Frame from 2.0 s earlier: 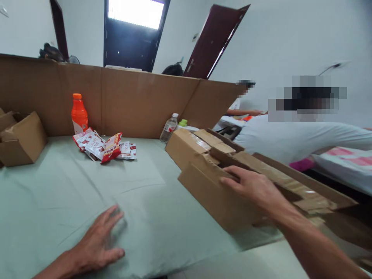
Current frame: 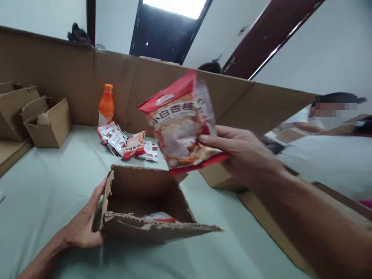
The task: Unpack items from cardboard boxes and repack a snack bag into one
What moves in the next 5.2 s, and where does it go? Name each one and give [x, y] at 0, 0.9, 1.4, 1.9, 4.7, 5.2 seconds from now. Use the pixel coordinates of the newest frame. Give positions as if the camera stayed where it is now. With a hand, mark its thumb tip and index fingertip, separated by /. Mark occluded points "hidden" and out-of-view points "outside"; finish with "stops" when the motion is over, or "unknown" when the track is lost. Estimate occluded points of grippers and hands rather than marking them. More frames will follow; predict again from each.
narrow brown cardboard box: [148, 205] [156, 227] [155, 222] [154, 218] hidden hidden
brown cardboard box with torn flaps: [220, 177] [220, 177] [220, 177] [220, 177] [239, 176] [231, 258]
red snack bag and white packet bunch: [181, 124] [128, 146] stops
orange and clear snack packets: [159, 218] [142, 233] [167, 199] [169, 151] [162, 162] [162, 162]
left hand: [109, 231]/[104, 180] [109, 245]/[110, 186] unknown
right hand: [192, 136]/[193, 133] [169, 240]/[150, 227] [183, 206]/[179, 215] [173, 146]/[171, 147] [260, 173]/[261, 175] outside

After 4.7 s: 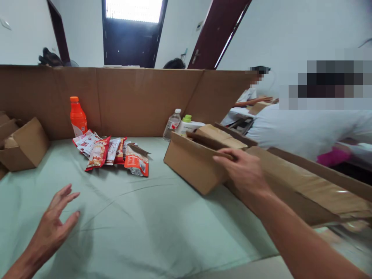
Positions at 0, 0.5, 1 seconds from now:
brown cardboard box with torn flaps: [196, 161] [141, 243] [107, 237]
white packet with brown squares: hidden [140, 215] [113, 223]
left hand: [76, 208]/[79, 195] outside/[94, 198] [86, 263]/[88, 197]
right hand: [214, 155]/[216, 156] outside [140, 231]/[128, 231]

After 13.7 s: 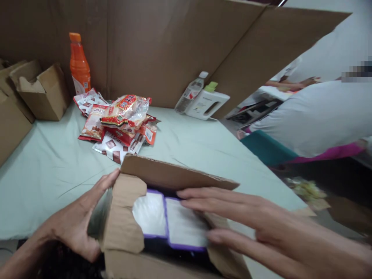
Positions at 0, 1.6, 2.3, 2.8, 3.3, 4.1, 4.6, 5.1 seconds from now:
taped cardboard box with notched flaps: [169, 225] [160, 205] [140, 200] [154, 196] [158, 193] [150, 187] [130, 185] [108, 184]
purple and white tissue pack: [186, 223] [173, 138] [176, 137] [176, 137] [176, 137] [172, 130] [156, 135] [156, 135]
purple and white tissue pack: [150, 215] [150, 215] [143, 204] [207, 111] [164, 112] stops
left hand: [110, 252]/[114, 171] [113, 250]/[106, 171] [114, 242]/[108, 170] [108, 235]/[101, 173] [108, 187]/[114, 173] [109, 180]/[119, 176] unknown
right hand: [212, 231]/[181, 208] [175, 129]/[179, 125] [165, 217]/[136, 185] [204, 112]/[217, 102] [186, 152]/[201, 139] [181, 138]/[189, 125] [190, 137]/[193, 138] [128, 116]/[132, 125]

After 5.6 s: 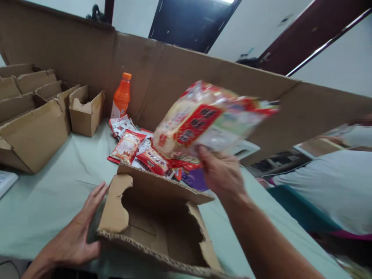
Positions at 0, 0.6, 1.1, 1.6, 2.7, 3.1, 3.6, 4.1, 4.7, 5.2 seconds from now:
taped cardboard box with notched flaps: [157, 221] [181, 258] [186, 251] [185, 249] [183, 231] [175, 229] [170, 220] [176, 228] [174, 226] [171, 232]
large red rice cracker bag: [203, 124] [210, 171] [223, 209] [180, 227] [174, 230] [174, 230] [174, 230] [174, 230] hidden hidden
left hand: [106, 243]/[104, 189] [144, 256]/[152, 237] [125, 238]/[134, 229] [115, 240]/[128, 249] [108, 241]/[144, 226] [115, 245]/[144, 229] [128, 227]/[144, 214] [131, 215]/[139, 189] [130, 216]/[149, 205] [125, 216]/[145, 206]
right hand: [196, 144]/[197, 146] [227, 203]/[196, 195] [253, 214]/[283, 252] [218, 231]/[219, 247] [249, 239]/[237, 240] [217, 203]/[189, 193] [195, 220]/[185, 204] [214, 204]/[200, 198] [200, 277]/[181, 223] outside/[176, 226]

